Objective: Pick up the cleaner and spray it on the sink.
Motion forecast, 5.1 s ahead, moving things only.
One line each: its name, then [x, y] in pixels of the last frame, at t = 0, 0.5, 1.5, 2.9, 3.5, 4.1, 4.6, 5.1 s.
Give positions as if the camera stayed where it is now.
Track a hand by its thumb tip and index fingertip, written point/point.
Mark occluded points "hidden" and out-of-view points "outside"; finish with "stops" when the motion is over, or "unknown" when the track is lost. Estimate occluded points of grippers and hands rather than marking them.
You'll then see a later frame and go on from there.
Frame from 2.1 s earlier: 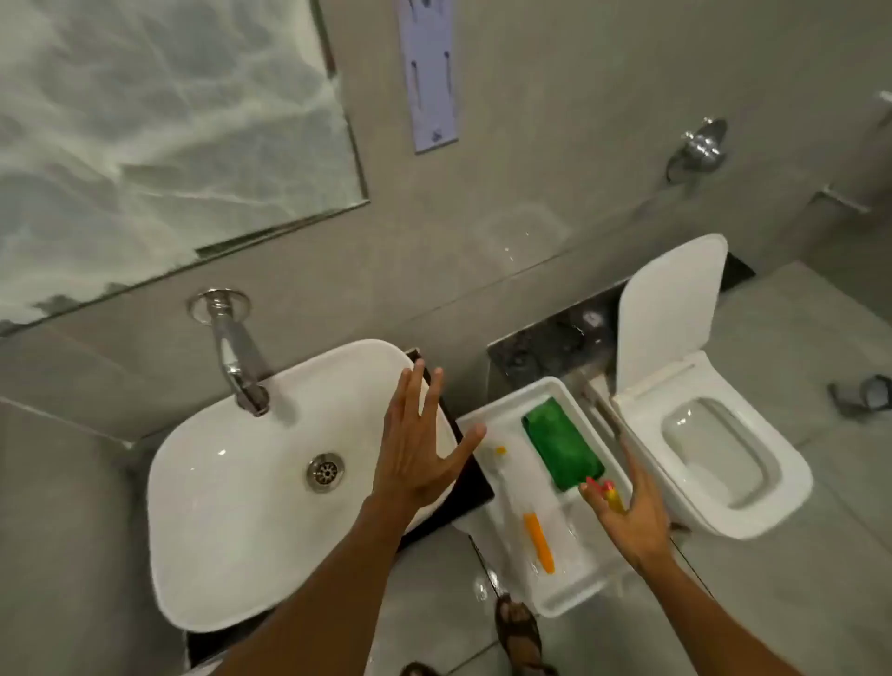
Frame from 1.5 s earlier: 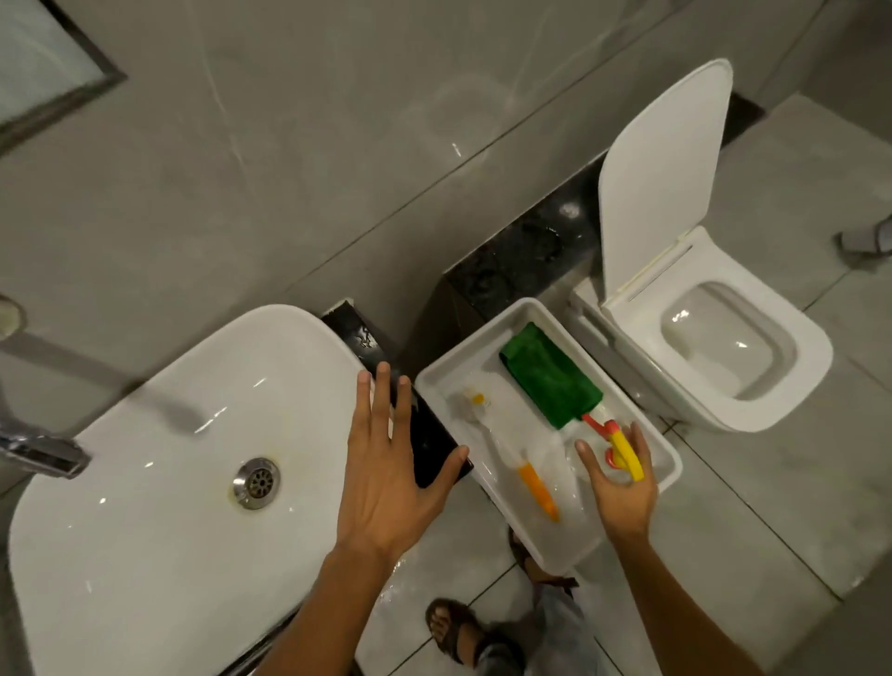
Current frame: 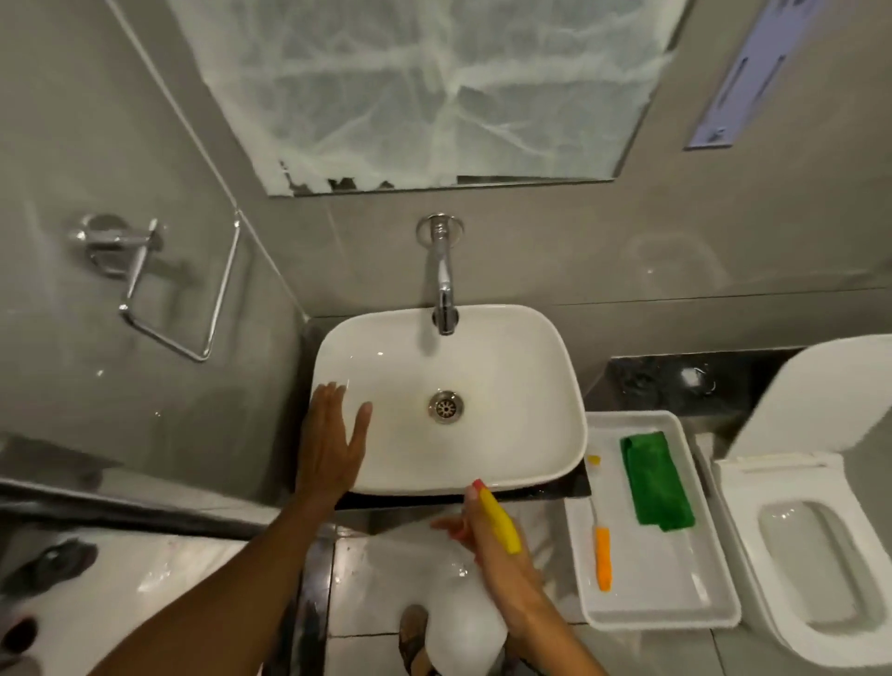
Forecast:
clear spray bottle with yellow and red trigger head: [474, 592] [432, 592] [507, 569] [438, 540] [496, 588] [422, 609] [588, 588] [693, 561]
left hand: [370, 402]/[344, 392] [346, 387]/[326, 373] [352, 389]/[336, 385] [342, 389]/[331, 382] [346, 389]/[335, 387] [343, 389]/[334, 388] [458, 418]/[437, 399] [643, 473]/[611, 406]
right hand: [472, 488]/[441, 509] [433, 481]/[422, 482] [539, 480]/[512, 498] [464, 453]/[443, 472] [517, 480]/[501, 491] [427, 504]/[422, 514] [625, 511]/[597, 529] [721, 514]/[698, 518]

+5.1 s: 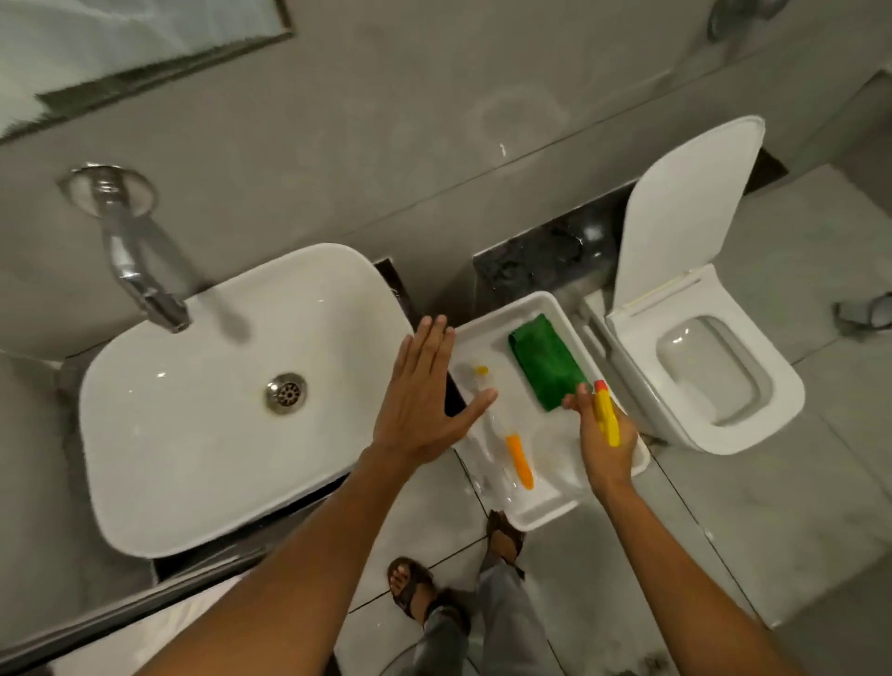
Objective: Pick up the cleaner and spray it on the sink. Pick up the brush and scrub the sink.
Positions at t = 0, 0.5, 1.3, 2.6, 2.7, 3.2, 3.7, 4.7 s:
scrub brush with orange handle: [503, 428] [503, 428] [503, 428] [244, 513] [251, 517] [261, 402] [194, 475] [228, 374]
left hand: [490, 386]/[444, 323] [492, 385]/[447, 329] [494, 389]/[446, 335] [134, 448]/[110, 439] [141, 452]/[120, 444] [126, 449]/[120, 440] [113, 452]/[122, 441] [110, 452]/[123, 445]
right hand: [587, 389]/[570, 400] [572, 396]/[572, 397] [504, 454]/[524, 437] [216, 531]/[266, 549] [228, 532]/[274, 543] [265, 429]/[282, 421] [196, 498]/[222, 488] [235, 401]/[262, 384]

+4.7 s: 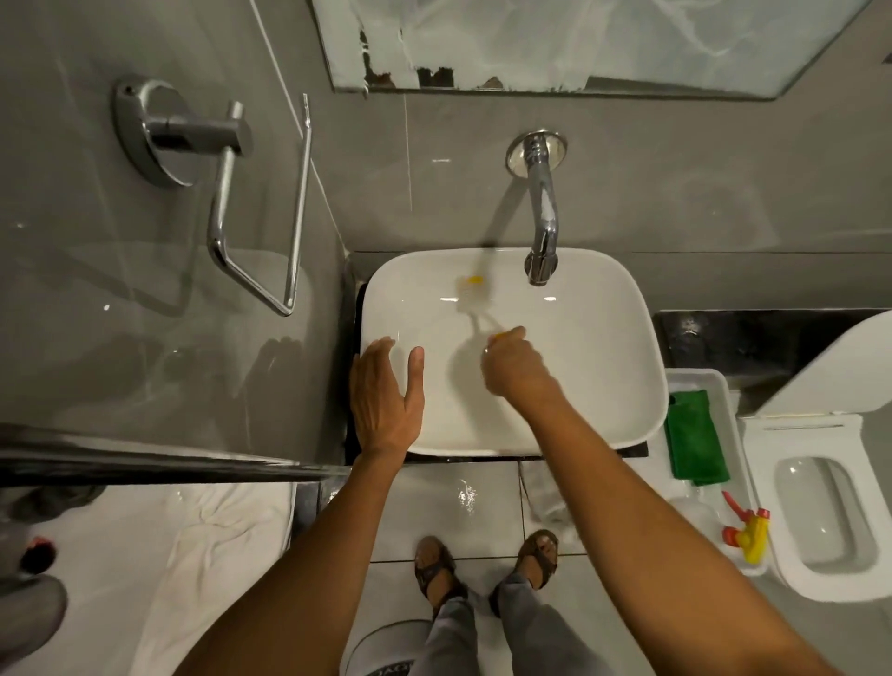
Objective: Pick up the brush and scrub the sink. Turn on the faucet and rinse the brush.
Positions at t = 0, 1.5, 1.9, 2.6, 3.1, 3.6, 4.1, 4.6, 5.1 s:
scrub brush with orange handle: [491, 326] [520, 444] [458, 467] [558, 407] [558, 406] [567, 415] [562, 415] [570, 412] [570, 413]
left hand: [416, 350]/[393, 345] [419, 354]/[392, 347] [453, 334]/[430, 324] [571, 262]/[519, 268] [567, 262]/[523, 257] [567, 264]/[527, 269] [551, 271]/[530, 276] [557, 273]/[547, 276] [547, 281]/[551, 261]
right hand: [499, 352]/[514, 348] [526, 472]/[524, 475] [454, 469]/[465, 511] [560, 418]/[564, 435] [560, 418]/[562, 438] [572, 432]/[574, 450] [566, 430]/[567, 448] [574, 430]/[577, 449] [574, 429]/[574, 449]

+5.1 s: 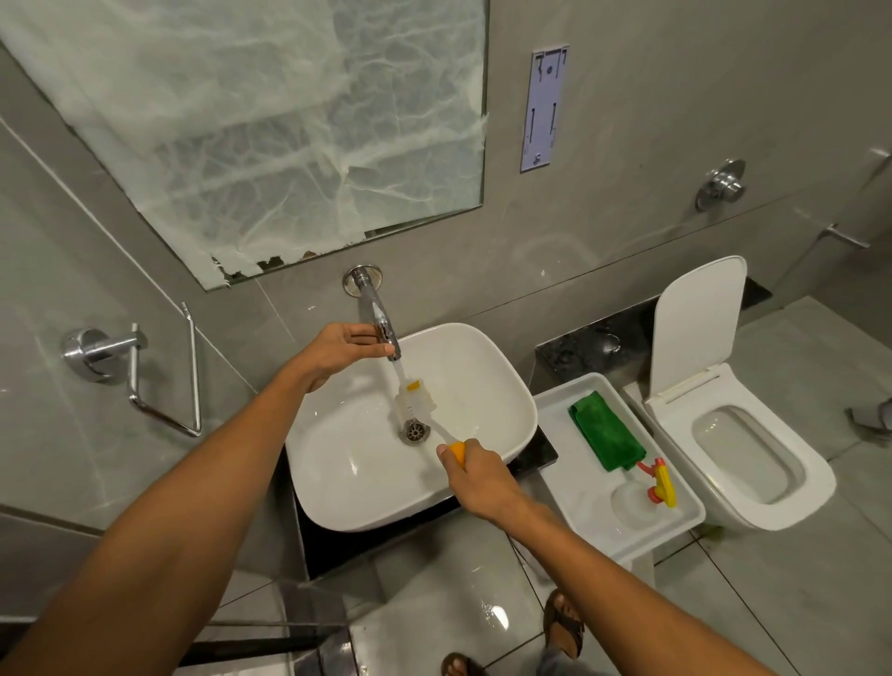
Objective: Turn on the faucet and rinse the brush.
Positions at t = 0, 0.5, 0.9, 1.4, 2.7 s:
scrub brush with orange handle: [445, 436] [444, 433] [443, 434] [439, 435] [608, 464]
left hand: [392, 354]/[392, 340] [392, 353]/[390, 337] [390, 355]/[376, 324] [404, 342]/[366, 335] [560, 419]/[526, 379]
right hand: [444, 444]/[461, 463] [441, 442]/[459, 461] [443, 441]/[459, 459] [440, 444]/[456, 461] [608, 472]/[615, 497]

